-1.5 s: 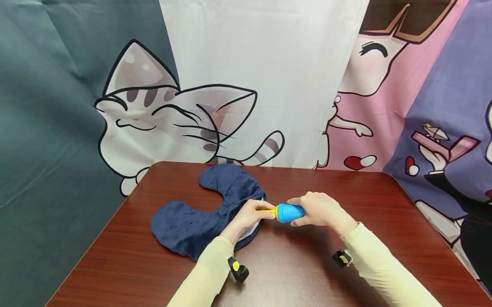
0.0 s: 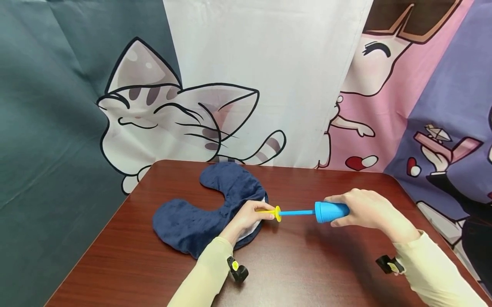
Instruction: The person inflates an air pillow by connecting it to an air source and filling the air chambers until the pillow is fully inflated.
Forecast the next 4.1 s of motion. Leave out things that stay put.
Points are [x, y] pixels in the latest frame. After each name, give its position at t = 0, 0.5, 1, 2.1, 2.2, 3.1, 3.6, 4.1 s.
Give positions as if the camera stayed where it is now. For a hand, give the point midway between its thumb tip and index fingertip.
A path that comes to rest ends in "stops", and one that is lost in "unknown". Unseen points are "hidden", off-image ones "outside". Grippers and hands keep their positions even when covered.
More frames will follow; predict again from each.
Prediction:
blue hand air pump with yellow nozzle: [324, 212] [306, 213] [286, 213] [322, 213] [325, 212] [317, 212] [294, 212] [288, 213]
right hand: [329, 215] [309, 216] [288, 216] [325, 216] [330, 216] [319, 215] [296, 215] [291, 216]

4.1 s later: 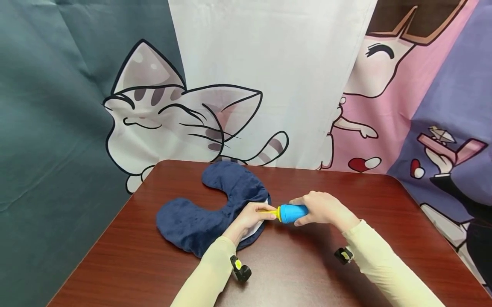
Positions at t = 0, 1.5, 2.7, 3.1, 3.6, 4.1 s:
blue hand air pump with yellow nozzle: [290, 213] [332, 215] [289, 214] [297, 214] [321, 213] [339, 212]
right hand: [293, 216] [334, 218] [291, 217] [300, 217] [323, 217] [342, 216]

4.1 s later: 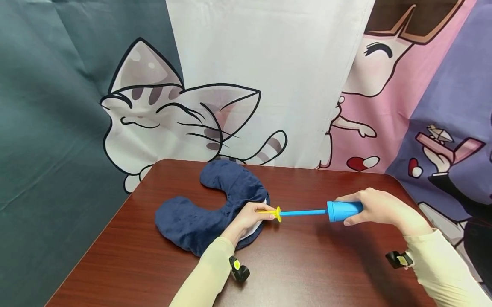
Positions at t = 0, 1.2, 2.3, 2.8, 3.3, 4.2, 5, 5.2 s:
blue hand air pump with yellow nozzle: [337, 211] [294, 214] [318, 213] [335, 210] [330, 213] [294, 213] [305, 214] [315, 214]
right hand: [340, 215] [295, 216] [320, 216] [338, 213] [331, 217] [295, 215] [310, 219] [320, 219]

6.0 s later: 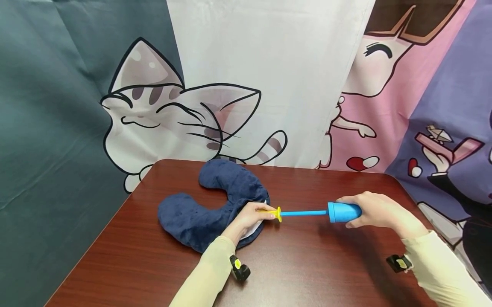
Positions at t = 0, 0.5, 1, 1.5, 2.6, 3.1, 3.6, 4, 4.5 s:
blue hand air pump with yellow nozzle: [338, 212] [316, 213] [295, 213] [288, 213] [334, 212] [339, 212] [322, 211] [304, 212] [290, 213]
right hand: [341, 219] [319, 218] [296, 217] [291, 217] [337, 217] [342, 216] [325, 215] [306, 216] [291, 217]

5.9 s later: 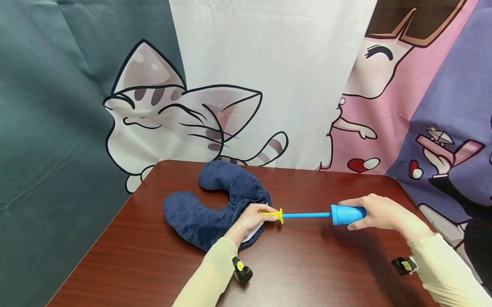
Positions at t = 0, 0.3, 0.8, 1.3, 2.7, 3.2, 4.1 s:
blue hand air pump with yellow nozzle: [341, 215] [341, 214] [321, 213] [299, 214] [324, 215] [343, 212] [324, 208]
right hand: [343, 219] [343, 218] [323, 217] [301, 217] [326, 218] [345, 216] [325, 212]

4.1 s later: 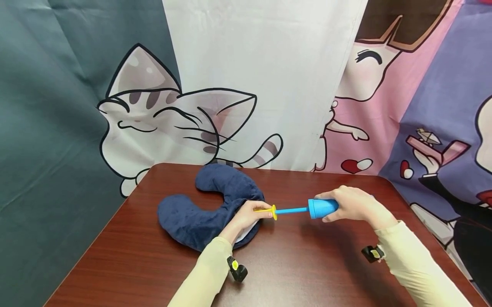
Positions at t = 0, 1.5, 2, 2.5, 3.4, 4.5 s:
blue hand air pump with yellow nozzle: [318, 208] [302, 209] [326, 208] [336, 206] [302, 207] [295, 210]
right hand: [320, 212] [306, 215] [330, 213] [338, 212] [303, 211] [296, 214]

